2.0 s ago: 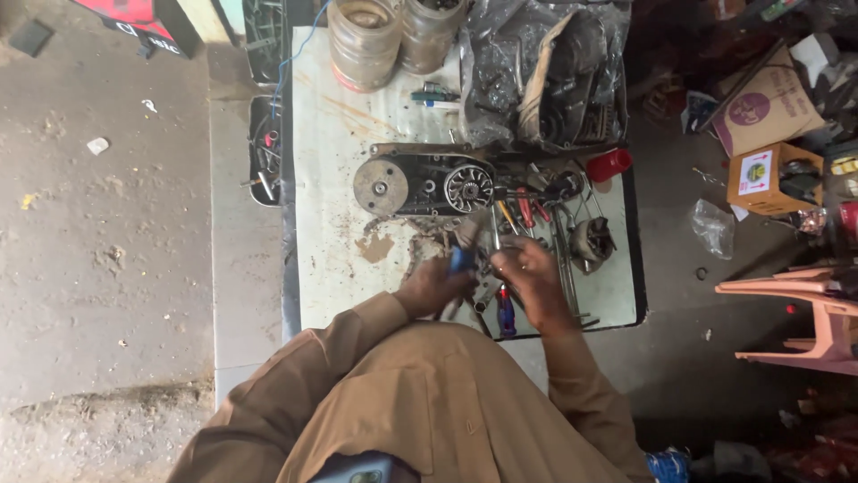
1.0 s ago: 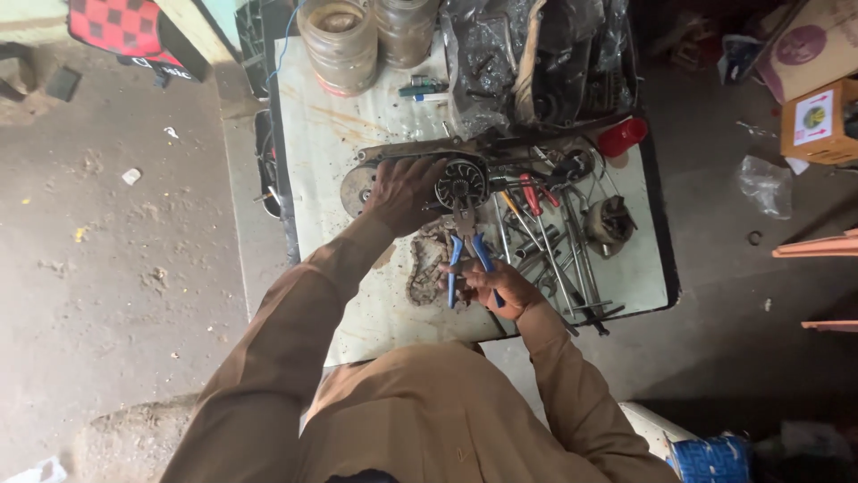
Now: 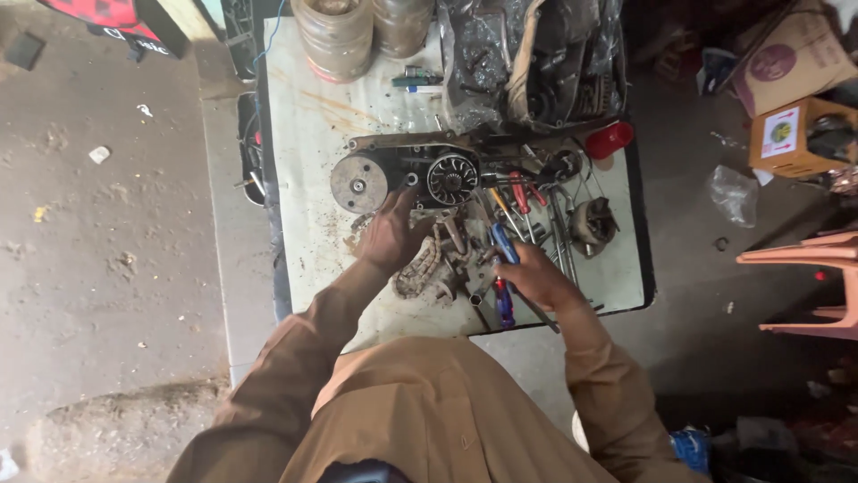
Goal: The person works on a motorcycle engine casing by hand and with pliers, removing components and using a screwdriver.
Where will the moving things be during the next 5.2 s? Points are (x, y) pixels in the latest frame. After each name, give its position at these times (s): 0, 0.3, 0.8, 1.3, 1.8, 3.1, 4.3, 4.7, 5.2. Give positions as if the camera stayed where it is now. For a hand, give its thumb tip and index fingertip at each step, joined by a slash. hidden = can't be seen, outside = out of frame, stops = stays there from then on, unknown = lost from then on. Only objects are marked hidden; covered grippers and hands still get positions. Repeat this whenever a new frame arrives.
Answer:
blue-handled pliers: (501, 239) (488, 220) (464, 200) (456, 200) (457, 235) (455, 282) stops
left hand: (429, 224)/(416, 187) (440, 218)/(422, 157) (438, 213)/(423, 154) (438, 210)/(424, 152) (435, 213)/(424, 155) stops
right hand: (494, 268)/(490, 260) (510, 250)/(516, 247) (479, 215)/(496, 215) (457, 226)/(474, 228) (460, 235)/(454, 245) (442, 201)/(450, 180) stops

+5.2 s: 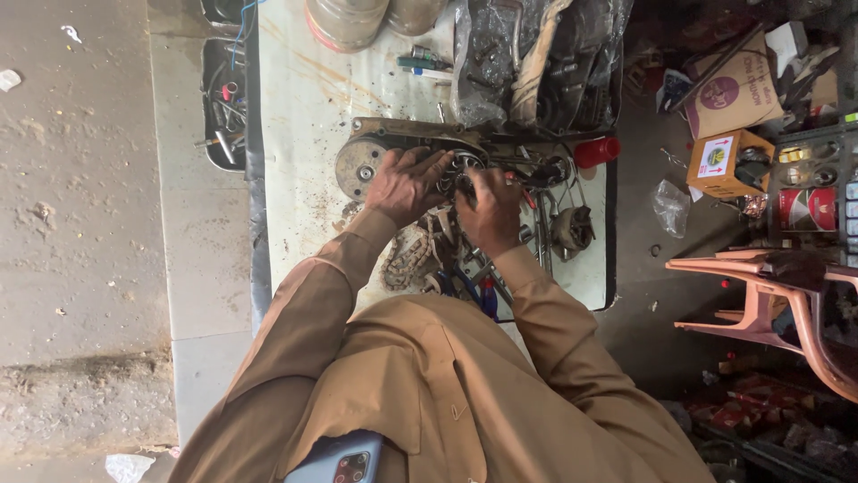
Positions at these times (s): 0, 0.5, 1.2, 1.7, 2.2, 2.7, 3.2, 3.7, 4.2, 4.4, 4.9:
left hand: (446, 205)/(447, 150) (445, 203)/(449, 150) (443, 204)/(448, 150) (443, 202)/(447, 149) (442, 203)/(446, 150) (451, 275)/(448, 251) outside outside outside outside outside/(568, 408)

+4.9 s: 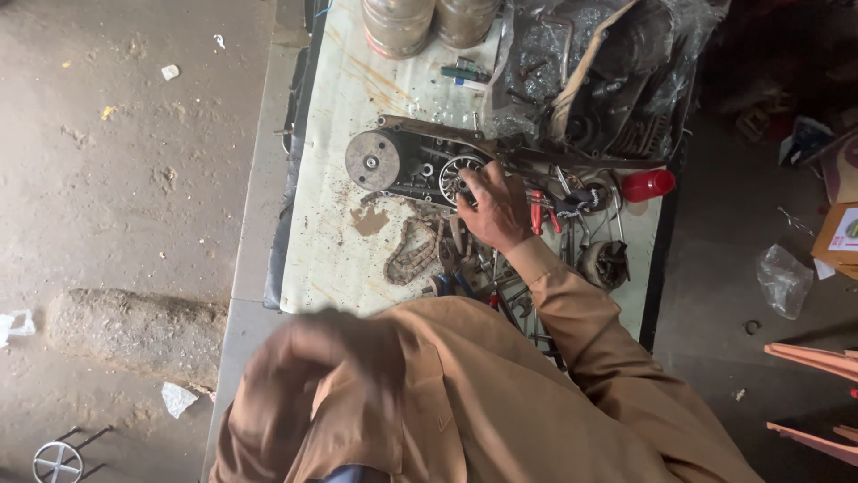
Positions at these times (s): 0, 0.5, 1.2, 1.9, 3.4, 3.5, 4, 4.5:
finned metal fan plate: (460, 178) (460, 178) (460, 178) (460, 178) (443, 207) (444, 206) (434, 213) (458, 220)
left hand: (292, 428)/(385, 383) (349, 261)/(374, 252) (381, 258)/(396, 255) (412, 214)/(407, 204) (420, 194)/(441, 198) (424, 196)/(443, 201) (412, 202)/(432, 201) (431, 197)/(454, 202)
right hand: (453, 198)/(465, 170) (450, 197)/(467, 174) (455, 195)/(467, 179) (526, 158)/(528, 148) (451, 223)/(453, 207) (447, 222)/(450, 208) (506, 181)/(506, 180) (551, 179)/(546, 181)

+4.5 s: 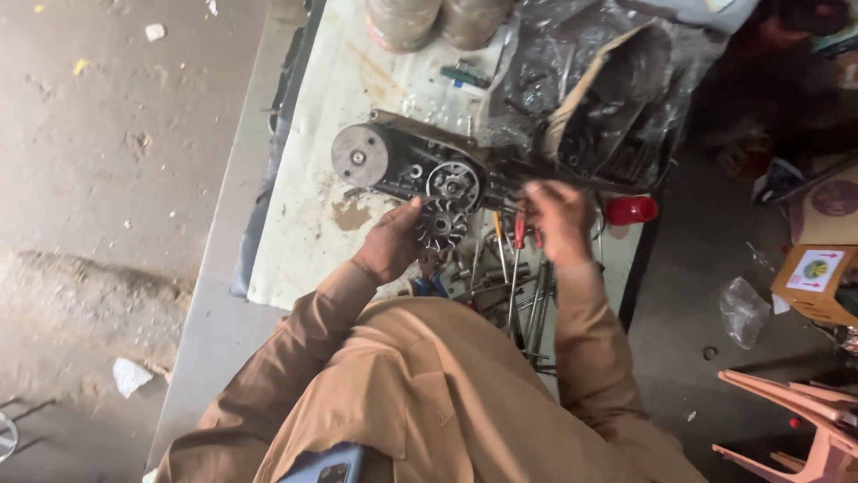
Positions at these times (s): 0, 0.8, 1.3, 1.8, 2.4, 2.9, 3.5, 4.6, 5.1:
finned metal fan plate: (441, 224) (430, 231) (426, 243) (423, 248) (421, 256) (409, 274) (425, 213) (455, 244) (451, 239)
left hand: (414, 199)/(438, 205) (416, 230)/(424, 211) (435, 268)/(424, 200) (429, 267)/(438, 222) (424, 275)/(436, 242) (416, 280)/(429, 251) (403, 191)/(421, 195) (448, 247)/(462, 219) (408, 220)/(417, 210)
right hand: (538, 186)/(532, 188) (469, 207)/(464, 202) (443, 225)/(437, 226) (443, 230)/(439, 229) (440, 248)/(433, 247) (473, 216)/(470, 222) (452, 240)/(449, 239) (482, 224)/(468, 237) (472, 231)/(465, 234)

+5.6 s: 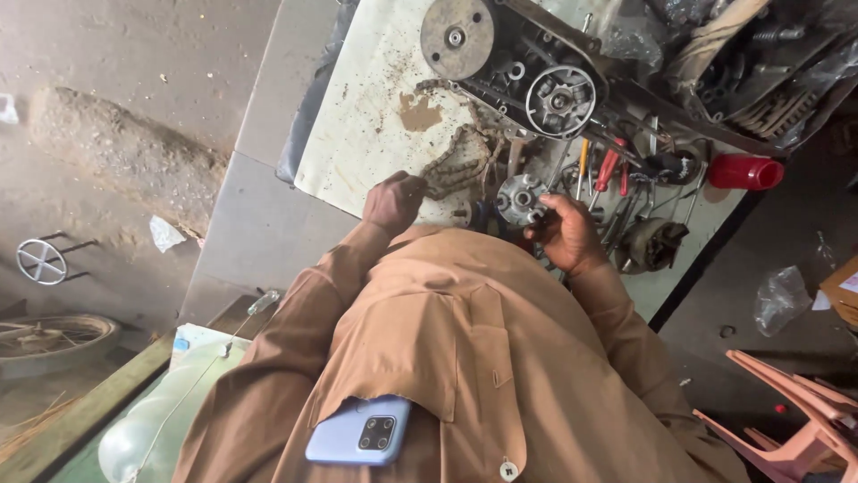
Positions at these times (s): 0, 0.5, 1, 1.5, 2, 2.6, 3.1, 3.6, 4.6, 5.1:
finned metal fan plate: (521, 200) (527, 188) (510, 190) (494, 196) (449, 150) (454, 146) (446, 144) (441, 156) (730, 64) (770, 35)
small dark metal nut: hidden hidden hidden hidden (618, 178) (716, 117) (778, 20) (775, 15) hidden hidden
left hand: (420, 190)/(422, 189) (423, 185)/(424, 187) (473, 176)/(472, 175) (503, 191)/(492, 187) (467, 140)/(471, 128) (463, 123)/(469, 126) (455, 124)/(458, 125) (454, 140)/(456, 139) (585, 84)/(600, 50) (480, 84)/(489, 66)
right hand: (547, 196)/(538, 193) (554, 190)/(539, 195) (536, 198)/(522, 202) (516, 180)/(502, 183) (699, 190)/(633, 155) (789, 125)/(731, 100) (841, 3)/outside outside (741, 73)/(747, 68) (786, 39)/(785, 18)

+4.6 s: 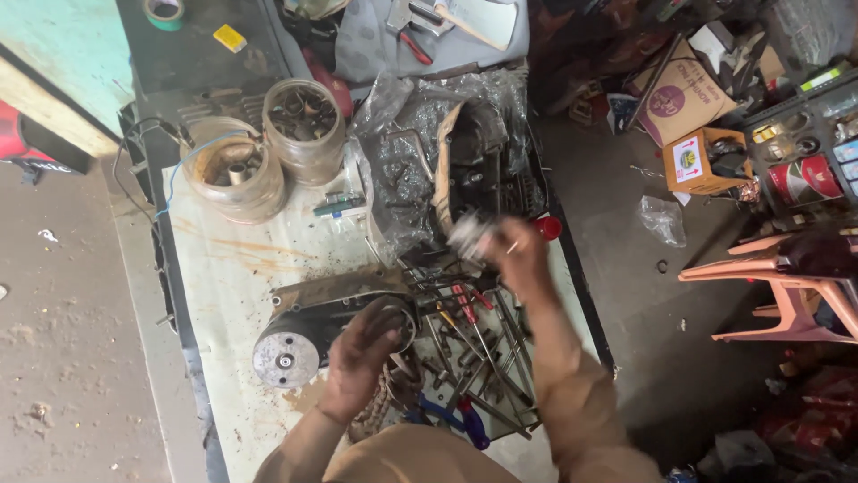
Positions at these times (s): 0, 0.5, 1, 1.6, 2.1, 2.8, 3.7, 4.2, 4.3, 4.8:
finned metal fan plate: (471, 236) (484, 166) hidden hidden hidden hidden hidden hidden hidden hidden
round silver-rimmed pulley drum: (393, 326) (393, 326) (393, 326) (386, 347) (389, 347) (389, 351) (371, 349) (368, 345) (371, 354) (366, 375)
left hand: (393, 337)/(385, 300) (325, 381)/(322, 355) (329, 374)/(329, 359) (365, 366)/(356, 346) (371, 360)/(365, 338) (367, 361)/(362, 340) (328, 348)/(318, 319) (328, 354)/(330, 334) (328, 355)/(328, 337) (327, 366)/(331, 342)
right hand: (481, 241)/(483, 228) (494, 164)/(483, 151) (506, 171)/(507, 158) (411, 346)/(416, 328) (410, 345)/(407, 337) (408, 345)/(415, 334) (357, 377)/(347, 322) (353, 362)/(353, 337) (363, 376)/(364, 322) (364, 400)/(373, 330)

